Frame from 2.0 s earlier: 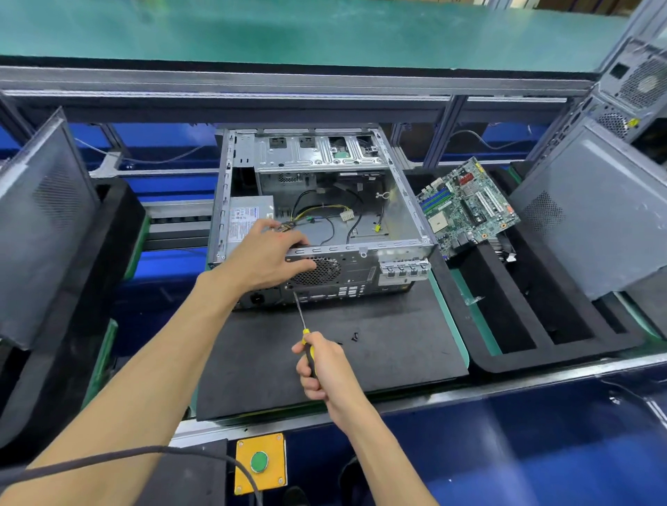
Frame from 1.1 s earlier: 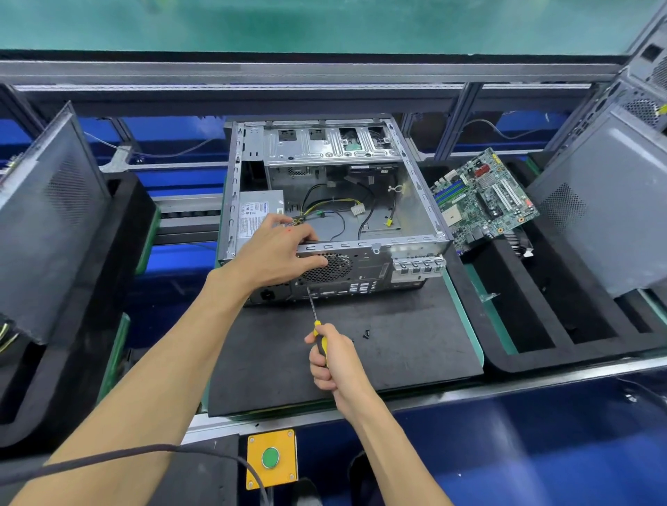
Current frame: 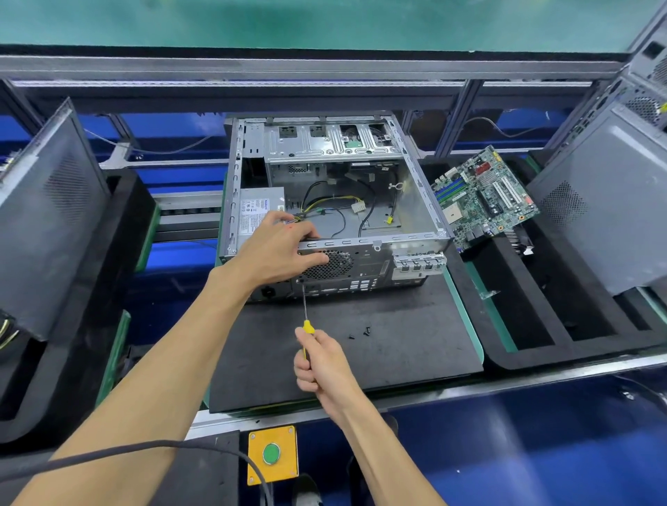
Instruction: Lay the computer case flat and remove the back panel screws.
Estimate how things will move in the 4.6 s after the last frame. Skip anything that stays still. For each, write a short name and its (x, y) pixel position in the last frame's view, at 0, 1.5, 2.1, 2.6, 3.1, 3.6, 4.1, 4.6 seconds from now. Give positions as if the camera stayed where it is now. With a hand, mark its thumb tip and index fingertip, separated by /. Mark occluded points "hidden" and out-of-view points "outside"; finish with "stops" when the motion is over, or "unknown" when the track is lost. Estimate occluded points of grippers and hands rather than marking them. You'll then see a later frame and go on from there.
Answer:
yellow-handled screwdriver: (307, 328) (322, 337) (309, 312) (310, 313) (312, 313) (313, 312) (319, 321) (383, 342)
right hand: (298, 331)/(296, 344) (304, 338)/(307, 343) (304, 287)/(293, 286) (301, 284)/(296, 286) (301, 287)/(299, 290) (302, 287)/(296, 287) (302, 294)/(302, 296) (351, 336)/(352, 343)

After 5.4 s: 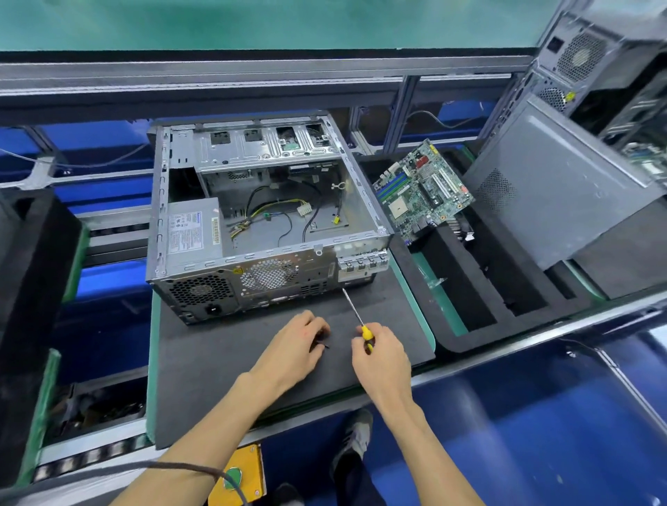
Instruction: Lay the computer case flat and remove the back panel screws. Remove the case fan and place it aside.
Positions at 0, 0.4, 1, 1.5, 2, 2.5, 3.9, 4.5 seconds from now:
small black screws: (324, 345) (325, 345) (325, 346) (346, 341) (374, 343) (425, 305) hidden hidden
left hand: (324, 342)/(329, 329) (318, 338)/(325, 339) (313, 338)/(319, 341) (339, 338)/(360, 335) (329, 345)/(331, 347) (408, 288)/(434, 286) (431, 282)/(443, 287) (390, 290)/(412, 295)
right hand: (359, 336)/(356, 336) (357, 324)/(355, 312) (350, 331)/(339, 327) (353, 321)/(328, 317) (380, 327)/(357, 320) (425, 294)/(416, 284) (435, 305)/(433, 309) (410, 245)/(422, 264)

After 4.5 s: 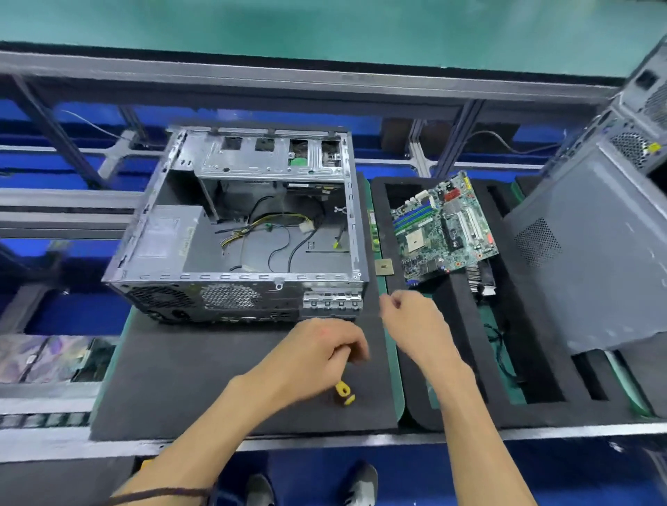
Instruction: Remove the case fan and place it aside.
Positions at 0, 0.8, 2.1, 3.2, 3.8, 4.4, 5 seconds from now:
black case fan: hidden hidden (251, 159) (459, 294) (566, 347) (551, 372) (533, 381)
loose black cable: (500, 349) (500, 349) (500, 349) (500, 349) (500, 349) (498, 346) (505, 330)
left hand: (338, 349)/(363, 360) (267, 274)/(285, 266) (241, 130)/(267, 158) (436, 284)/(433, 270) (502, 334)/(515, 336) (487, 341)/(492, 333) (486, 307)/(486, 305)
right hand: (388, 297)/(394, 323) (320, 246)/(300, 258) (270, 228)/(268, 217) (495, 296)/(493, 282) (574, 354)/(564, 330) (565, 374)/(542, 355) (559, 378)/(526, 360)

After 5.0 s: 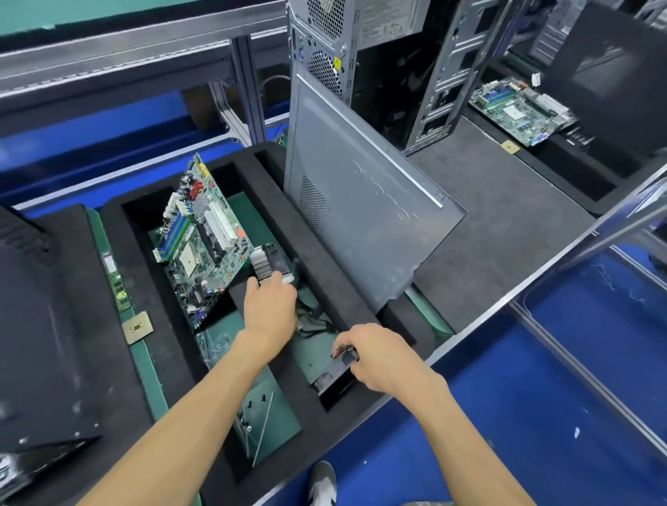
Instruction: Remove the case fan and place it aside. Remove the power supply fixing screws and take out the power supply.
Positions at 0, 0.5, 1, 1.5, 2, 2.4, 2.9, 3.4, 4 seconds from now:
black case fan: (337, 378) (336, 398) (347, 387) (347, 387) (347, 387) (347, 387) (347, 387) (347, 387) hidden
loose black cable: (311, 321) (306, 317) (295, 326) hidden hidden hidden hidden hidden hidden
left hand: (283, 307)/(286, 301) (286, 310)/(292, 301) (262, 335)/(288, 328) outside outside outside outside outside outside
right hand: (361, 356)/(329, 353) (353, 379)/(348, 366) (296, 330)/(293, 314) outside outside outside outside outside outside

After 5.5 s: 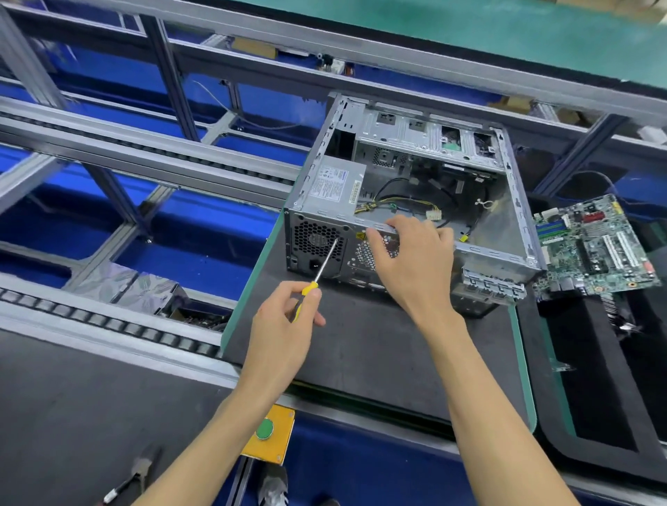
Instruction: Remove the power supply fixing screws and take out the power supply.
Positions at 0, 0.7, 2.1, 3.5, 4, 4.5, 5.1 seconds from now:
yellow-handled screwdriver: (311, 288) (287, 314) (320, 283) stops
left hand: (315, 286)/(319, 292) (290, 313)/(294, 315) (323, 284)/(330, 288) stops

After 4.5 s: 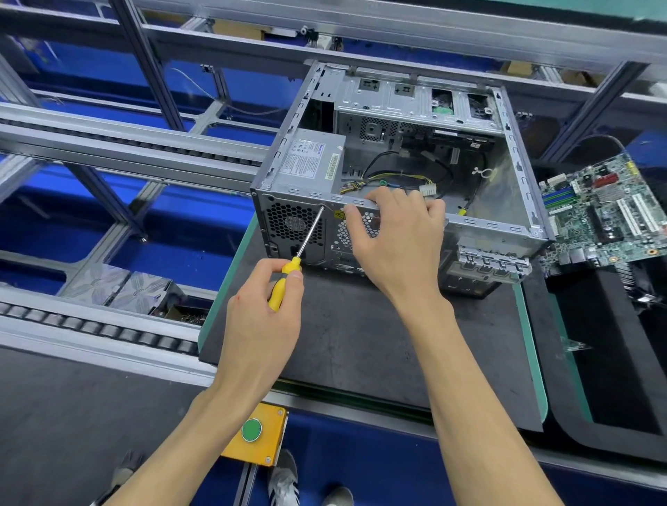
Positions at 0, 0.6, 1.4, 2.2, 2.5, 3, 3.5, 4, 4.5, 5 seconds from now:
yellow-handled screwdriver: (292, 267) (292, 268) (304, 266) (299, 269) (303, 267) (302, 270) (300, 267) (296, 269) (287, 273) (277, 309)
left hand: (295, 269)/(301, 273) (295, 271)/(302, 276) (304, 258)/(331, 274) (314, 265)/(315, 281) (316, 251)/(312, 281) (322, 246)/(335, 270) (323, 271)/(337, 279) (296, 259)/(325, 283) (282, 265)/(306, 289) (279, 302)/(291, 326)
right hand: (352, 200)/(368, 200) (353, 199)/(368, 199) (353, 199)/(368, 196) (353, 201)/(370, 202) (373, 205)/(364, 221) (301, 229)/(291, 240) (306, 227)/(303, 235) (320, 213)/(299, 217) (317, 211)/(302, 213) (331, 304)/(330, 291)

